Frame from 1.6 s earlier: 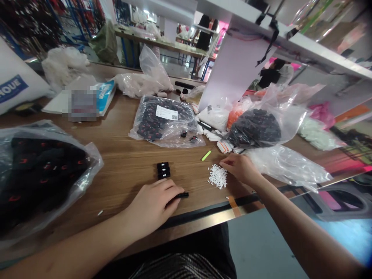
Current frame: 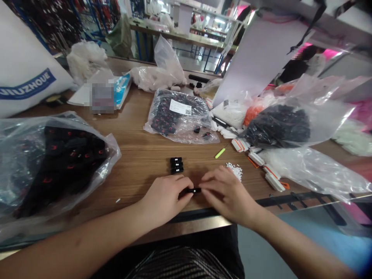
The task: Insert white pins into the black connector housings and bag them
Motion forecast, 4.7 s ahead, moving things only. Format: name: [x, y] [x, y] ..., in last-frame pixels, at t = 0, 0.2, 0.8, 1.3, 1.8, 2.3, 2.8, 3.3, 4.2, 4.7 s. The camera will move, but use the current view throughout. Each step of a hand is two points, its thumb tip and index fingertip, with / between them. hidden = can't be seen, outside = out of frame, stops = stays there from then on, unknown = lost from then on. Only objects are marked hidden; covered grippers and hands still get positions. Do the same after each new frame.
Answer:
black connector housing: [194, 191] [194, 190] [194, 190] [194, 190] [194, 190] [190, 192] [190, 192] [189, 193] [172, 181] [171, 179]
black connector housing: [197, 130] [197, 130] [197, 130] [197, 130] [197, 130] [197, 130] [197, 130] [197, 130] [195, 130] [194, 144]
left hand: [217, 192]/[219, 191] [216, 192]/[219, 190] [216, 192]/[218, 190] [216, 191]/[218, 190] [217, 192]/[218, 190] [217, 192]/[218, 190] [217, 192]/[219, 191] [216, 192]/[217, 192] [202, 182]/[201, 182] [206, 185]/[211, 184]
right hand: [234, 185]/[228, 186] [260, 157]/[259, 160] [265, 158]/[265, 162] [265, 158]/[263, 161] [265, 158]/[265, 162] [228, 187]/[227, 191] [227, 188]/[225, 192] [229, 198]/[222, 196] [232, 130]/[230, 131] [228, 143]/[226, 134]

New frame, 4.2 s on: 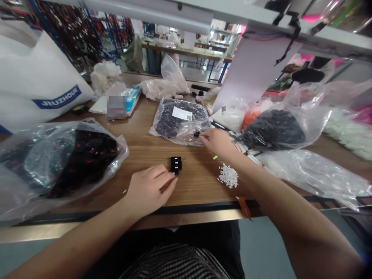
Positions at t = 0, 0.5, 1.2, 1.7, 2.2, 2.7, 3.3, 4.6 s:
black connector housing: [198, 134] [195, 146] [195, 191] stops
left hand: [200, 176]/[199, 178] [203, 179]/[208, 179] [222, 196]/[225, 191] [219, 194]/[223, 190] [218, 195]/[220, 195] stops
right hand: [230, 133]/[229, 135] [226, 145]/[224, 137] [269, 161]/[265, 163] [268, 165]/[268, 169] [228, 189]/[227, 192] [227, 189]/[225, 193] [231, 193]/[224, 193] [255, 159]/[257, 166]

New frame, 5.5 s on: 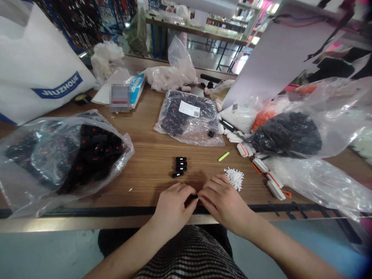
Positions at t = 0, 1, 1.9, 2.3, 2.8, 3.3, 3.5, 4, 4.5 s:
black connector housing: [194, 197] [174, 183] [177, 181] stops
black connector housing: [211, 133] [209, 133] [204, 143] [207, 187] [201, 191] [205, 196] [205, 196] [205, 198] [201, 201]
left hand: [220, 198]/[222, 197] [197, 186]/[200, 182] [211, 196]/[216, 196] [226, 196]/[234, 185] [224, 195]/[229, 193] [227, 201]/[230, 200] stops
right hand: [228, 195]/[228, 200] [238, 137]/[235, 138] [238, 145]/[232, 135] [237, 192]/[234, 177] [266, 184]/[262, 185] [280, 188]/[280, 194] [280, 188]/[277, 191] [276, 191]/[278, 199] [235, 200]/[234, 204]

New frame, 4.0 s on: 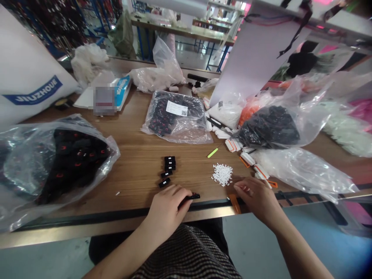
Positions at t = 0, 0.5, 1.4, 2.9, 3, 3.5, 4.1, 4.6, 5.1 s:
right hand: [264, 184]/[267, 191] [223, 196]/[222, 200] [260, 181]/[259, 182] [268, 181]/[266, 180] [267, 181]/[266, 179] [259, 180]/[259, 183] [225, 195]/[226, 201] [227, 199]/[221, 199] [225, 196]/[223, 195]

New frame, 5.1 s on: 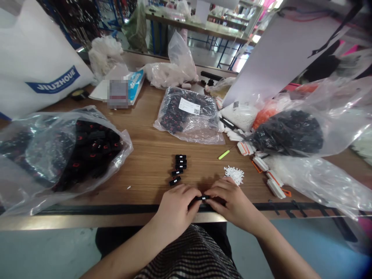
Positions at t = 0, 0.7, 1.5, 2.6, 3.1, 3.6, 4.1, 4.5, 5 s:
black connector housing: [203, 198] [192, 155] stops
black connector housing: hidden hidden [210, 136] hidden [210, 201] [207, 196] [206, 195] stops
left hand: [226, 199]/[229, 198] [228, 204]/[225, 208] [229, 203]/[226, 207] [234, 210]/[241, 205] [230, 204]/[237, 202] [229, 201]/[233, 200] stops
right hand: [236, 198]/[233, 197] [240, 133]/[234, 131] [238, 133]/[234, 127] [239, 193]/[239, 208] [250, 188]/[240, 186] [274, 181]/[273, 184] [282, 184]/[279, 187] [279, 187]/[277, 189] [239, 200]/[239, 204]

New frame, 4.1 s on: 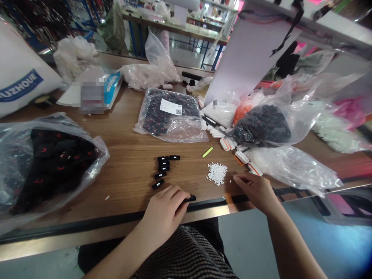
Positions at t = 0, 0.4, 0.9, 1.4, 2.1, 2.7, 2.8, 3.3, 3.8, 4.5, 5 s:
right hand: [264, 177]/[262, 180] [261, 180]/[261, 183] [223, 198]/[223, 202] [221, 198]/[221, 204] [226, 200]/[221, 198] [253, 183]/[256, 191] [256, 183]/[256, 190] [254, 185]/[253, 187] [253, 184]/[254, 189] [256, 186]/[254, 188] [224, 196]/[223, 201]

